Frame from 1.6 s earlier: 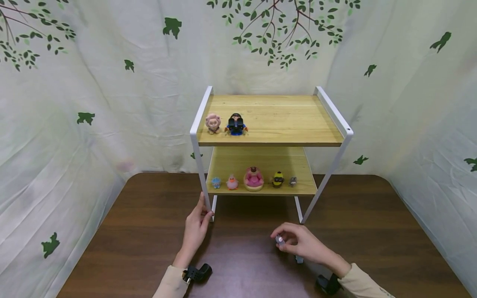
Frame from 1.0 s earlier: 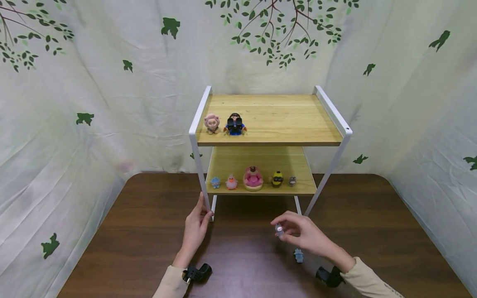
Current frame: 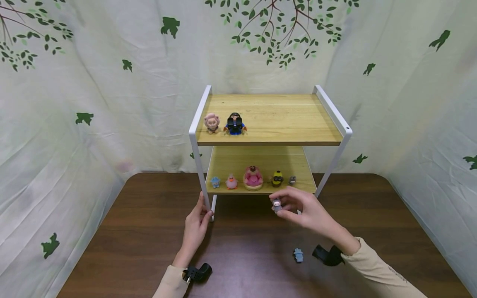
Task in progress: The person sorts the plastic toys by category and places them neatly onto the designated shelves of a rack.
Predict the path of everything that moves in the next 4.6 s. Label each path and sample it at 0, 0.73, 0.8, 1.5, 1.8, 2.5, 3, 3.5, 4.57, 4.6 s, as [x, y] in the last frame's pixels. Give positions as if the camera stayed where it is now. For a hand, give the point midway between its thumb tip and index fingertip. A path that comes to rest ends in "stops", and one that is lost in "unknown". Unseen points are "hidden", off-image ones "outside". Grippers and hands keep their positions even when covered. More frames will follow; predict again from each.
small gray donkey figurine: [277, 205] [278, 189] [278, 187] [278, 174] [278, 166] [279, 147] [275, 134] [274, 127] [267, 124] [267, 124]
right hand: [267, 206] [269, 190] [269, 189] [269, 176] [270, 169] [269, 149] [265, 133] [263, 127] [257, 123] [257, 123]

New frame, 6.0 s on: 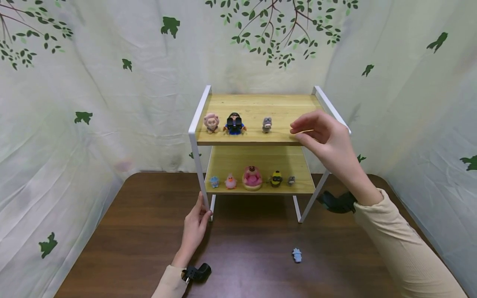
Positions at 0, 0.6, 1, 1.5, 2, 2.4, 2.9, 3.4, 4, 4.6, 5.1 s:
right hand: [288, 130] [296, 149] [295, 162] [291, 179] [287, 188] [285, 196] [284, 206] [283, 216] [283, 226] [285, 235] [286, 246]

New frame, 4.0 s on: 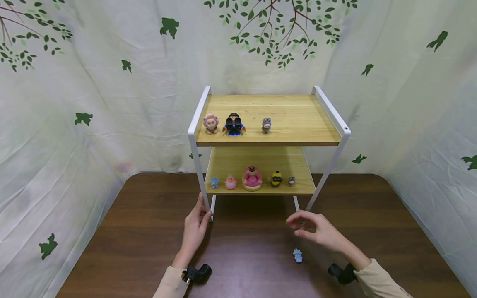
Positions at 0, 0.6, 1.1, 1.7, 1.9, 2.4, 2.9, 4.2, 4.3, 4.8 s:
light blue figurine with hat and white face: [297, 256] [297, 256] [297, 256] [297, 254] [297, 254] [297, 252] [296, 245] [290, 228] [290, 227] [290, 221]
right hand: [283, 226] [285, 236] [286, 246] [285, 253] [284, 255] [285, 256] [284, 247] [280, 227] [280, 226] [281, 221]

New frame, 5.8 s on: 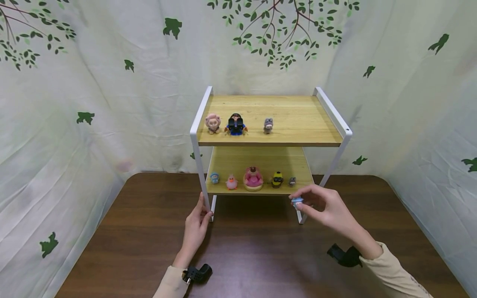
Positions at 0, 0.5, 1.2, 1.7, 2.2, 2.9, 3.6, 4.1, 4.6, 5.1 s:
light blue figurine with hat and white face: [297, 202] [300, 190] [303, 163] [304, 145] [301, 131] [300, 127] stops
right hand: [288, 203] [291, 191] [295, 164] [295, 145] [293, 131] [290, 124] [291, 124] [299, 124] [297, 136] [279, 153]

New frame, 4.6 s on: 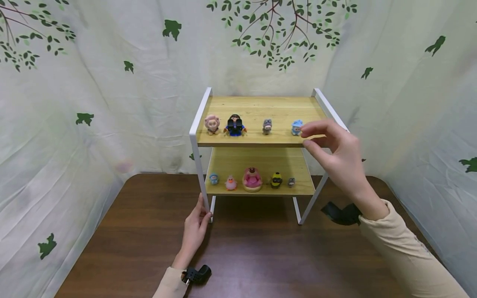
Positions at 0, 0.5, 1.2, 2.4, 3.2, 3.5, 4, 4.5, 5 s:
right hand: [296, 137] [278, 154] [246, 169] [217, 171] [209, 173] [205, 173] [204, 176] [204, 178] [205, 181]

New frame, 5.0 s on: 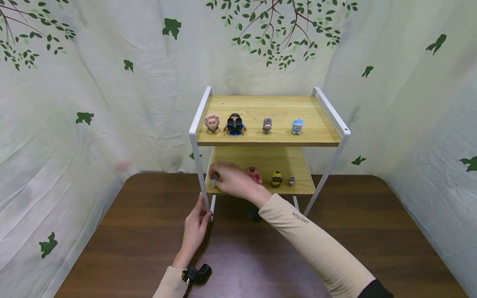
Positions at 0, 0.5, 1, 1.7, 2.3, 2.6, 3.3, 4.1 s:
right hand: [205, 181] [205, 184] [205, 184] [206, 182] [206, 180] [212, 178] [233, 177] [270, 189]

